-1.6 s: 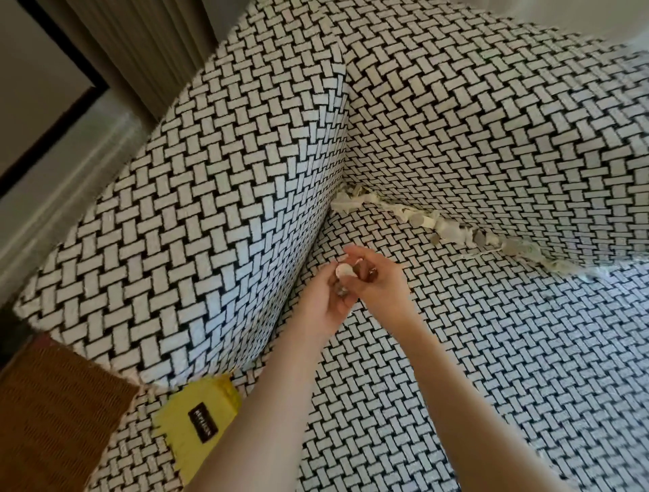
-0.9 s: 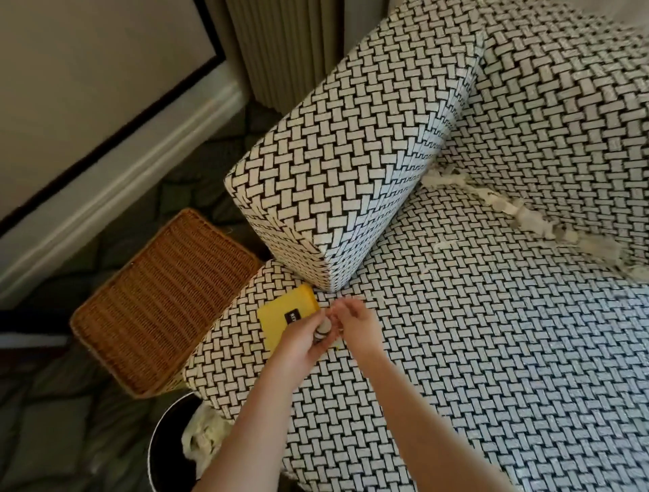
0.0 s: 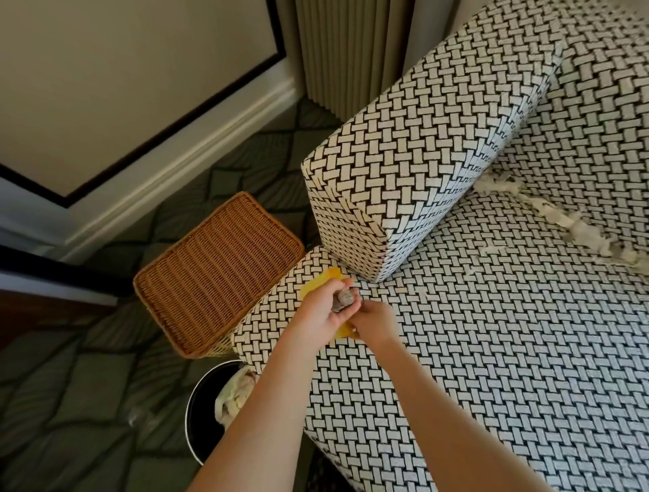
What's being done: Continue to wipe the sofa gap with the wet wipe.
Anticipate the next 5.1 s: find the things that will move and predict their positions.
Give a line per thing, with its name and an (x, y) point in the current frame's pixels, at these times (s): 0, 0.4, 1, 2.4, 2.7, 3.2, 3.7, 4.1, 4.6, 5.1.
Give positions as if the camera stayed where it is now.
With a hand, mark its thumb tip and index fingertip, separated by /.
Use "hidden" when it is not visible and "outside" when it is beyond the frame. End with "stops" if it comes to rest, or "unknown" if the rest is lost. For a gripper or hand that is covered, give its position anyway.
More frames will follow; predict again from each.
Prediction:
yellow pouch with black label: (322, 287) (353, 308) (362, 314) (370, 287) stops
left hand: (347, 285)/(354, 283) (353, 293)/(356, 278) (360, 281)/(373, 281) (421, 289)/(428, 288) (456, 264)/(457, 259) (465, 249)/(463, 244) (456, 256)/(459, 250) (473, 234)/(488, 234) (453, 237)/(465, 236) (457, 235)/(457, 238)
right hand: (350, 315)/(342, 320) (367, 310)/(360, 309) (379, 304)/(373, 302) (472, 268)/(466, 269) (486, 262)/(482, 257) (490, 246)/(485, 243) (473, 253)/(467, 246) (483, 239)/(472, 230) (476, 231)/(471, 230) (490, 263)/(485, 263)

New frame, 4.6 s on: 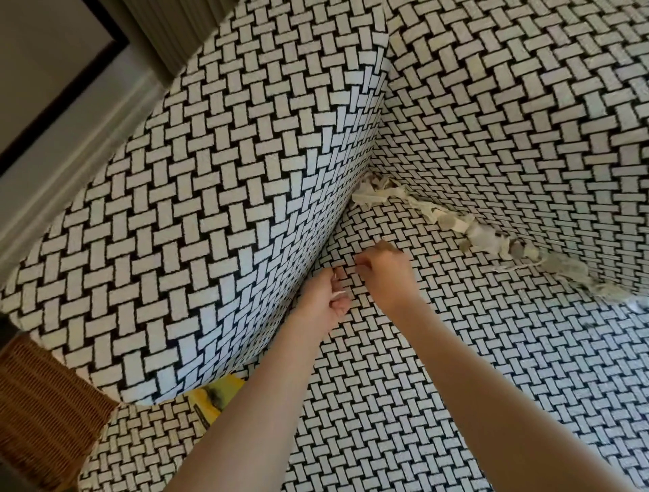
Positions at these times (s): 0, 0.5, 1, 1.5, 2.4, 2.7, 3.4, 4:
bunch of white paper scraps: (374, 193) (374, 193) (374, 193) (362, 200) (391, 217) (378, 231) (374, 241) (399, 249)
left hand: (335, 275)/(344, 277) (340, 272)/(334, 282) (350, 268)/(347, 278) (354, 214)/(364, 214) (363, 214)/(380, 212) (378, 210)/(385, 216) (371, 215)/(385, 219) (408, 229)/(411, 237)
right hand: (362, 260)/(358, 258) (381, 300)/(375, 303) (387, 303)/(376, 303) (368, 196)/(364, 183) (405, 215)/(401, 203) (378, 226)/(374, 221) (394, 201)/(399, 188) (408, 219)/(410, 205)

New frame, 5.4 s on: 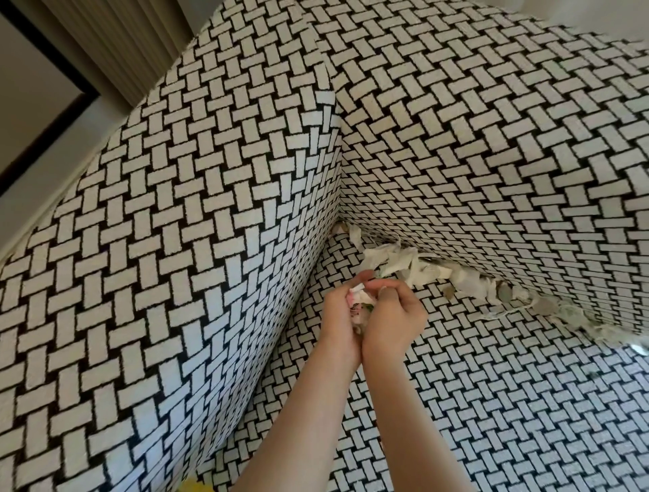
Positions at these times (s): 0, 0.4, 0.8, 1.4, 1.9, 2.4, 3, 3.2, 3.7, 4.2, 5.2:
bunch of white paper scraps: (361, 307) (374, 274) (347, 312) (374, 305) (372, 302) (360, 303) (354, 317) (361, 314) (354, 310) (359, 294) (350, 320)
left hand: (361, 284)/(376, 279) (345, 286)/(373, 289) (345, 285)/(361, 288) (367, 281)/(363, 290) (380, 277)/(390, 284) (345, 258)/(354, 273) (356, 287)/(355, 295) (354, 284)/(352, 290) (358, 275)/(354, 271) (349, 253)/(351, 251) (349, 280)/(349, 282)
right hand: (379, 298)/(363, 284) (357, 281)/(366, 264) (357, 274)/(358, 244) (405, 257)/(398, 248) (380, 280)/(371, 281) (383, 263)/(390, 250) (362, 313)/(348, 303) (379, 302)/(395, 279) (365, 244)/(380, 232) (365, 274)/(370, 268) (339, 231)/(349, 238)

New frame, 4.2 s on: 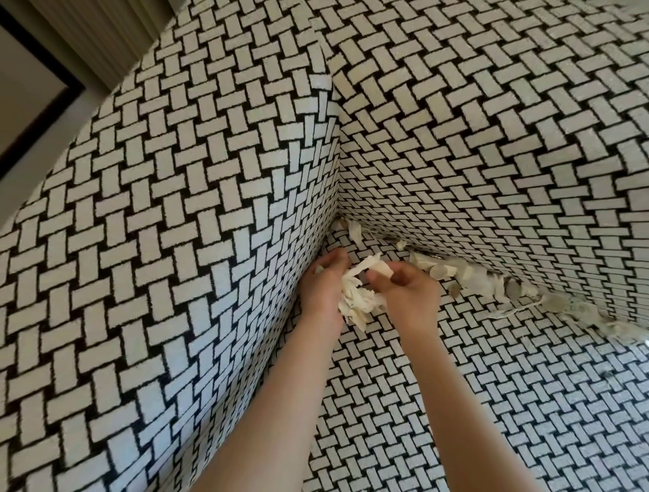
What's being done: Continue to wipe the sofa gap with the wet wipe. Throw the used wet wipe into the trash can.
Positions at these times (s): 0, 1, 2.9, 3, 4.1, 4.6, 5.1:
bunch of white paper scraps: (360, 295) (349, 321) hidden hidden hidden outside outside
left hand: (349, 252)/(351, 250) (349, 280)/(349, 282) unknown
right hand: (367, 274)/(372, 267) (337, 228)/(348, 235) unknown

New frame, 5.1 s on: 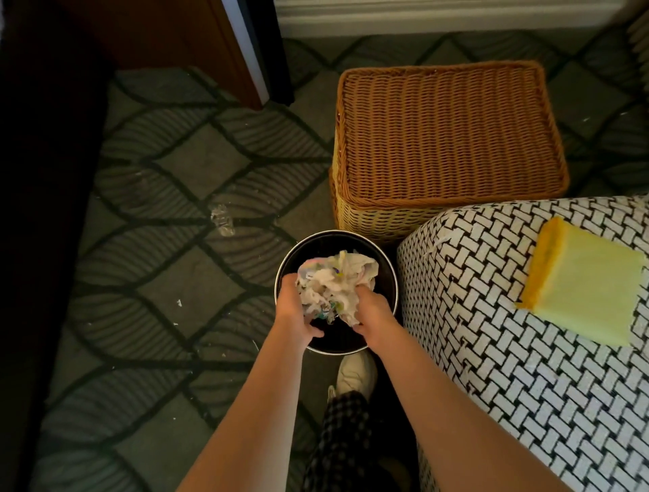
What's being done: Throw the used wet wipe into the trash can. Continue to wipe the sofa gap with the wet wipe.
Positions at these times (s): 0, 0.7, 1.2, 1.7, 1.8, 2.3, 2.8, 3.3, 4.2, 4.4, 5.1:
yellow pouch with black label: (583, 281) (583, 281) (583, 281) (583, 281) (583, 281) (583, 281) (583, 281) (573, 276) outside stops
small white paper scrap: hidden (445, 236) (347, 269) hidden hidden hidden hidden hidden hidden hidden hidden
left hand: (304, 279)/(310, 289) (436, 244)/(440, 235) (341, 275)/(350, 265) (390, 249)/(399, 239) (424, 232)/(429, 222) (409, 230)/(422, 221) (342, 253)/(347, 250) (588, 255)/(587, 273) outside outside outside
right hand: (347, 282)/(350, 289) (456, 239)/(459, 217) (355, 269)/(348, 265) (466, 229)/(494, 216) (473, 223)/(493, 212) (411, 240)/(403, 235) (376, 279)/(365, 268) (589, 301)/(590, 269) outside outside outside

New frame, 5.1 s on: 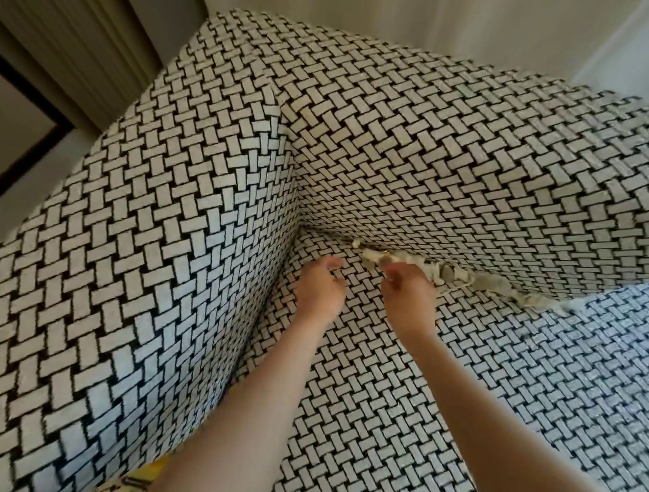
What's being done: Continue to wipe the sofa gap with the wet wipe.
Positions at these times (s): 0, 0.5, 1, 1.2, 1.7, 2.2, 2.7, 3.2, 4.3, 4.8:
left hand: (336, 276)/(339, 258) (317, 271)/(309, 265) (302, 266)/(298, 264) (302, 269)/(283, 266) (301, 281)/(299, 241) (294, 257)/(311, 253) (296, 259)/(297, 260) (298, 263)/(300, 263) (293, 273)/(296, 274) (295, 271)/(298, 273)
right hand: (388, 278)/(380, 264) (290, 272)/(295, 259) (284, 245)/(287, 230) (290, 237)/(291, 228) (295, 236)/(291, 234) (299, 273)/(286, 266) (294, 240)/(311, 232) (282, 243)/(299, 239) (297, 245)/(320, 231) (296, 243)/(303, 223)

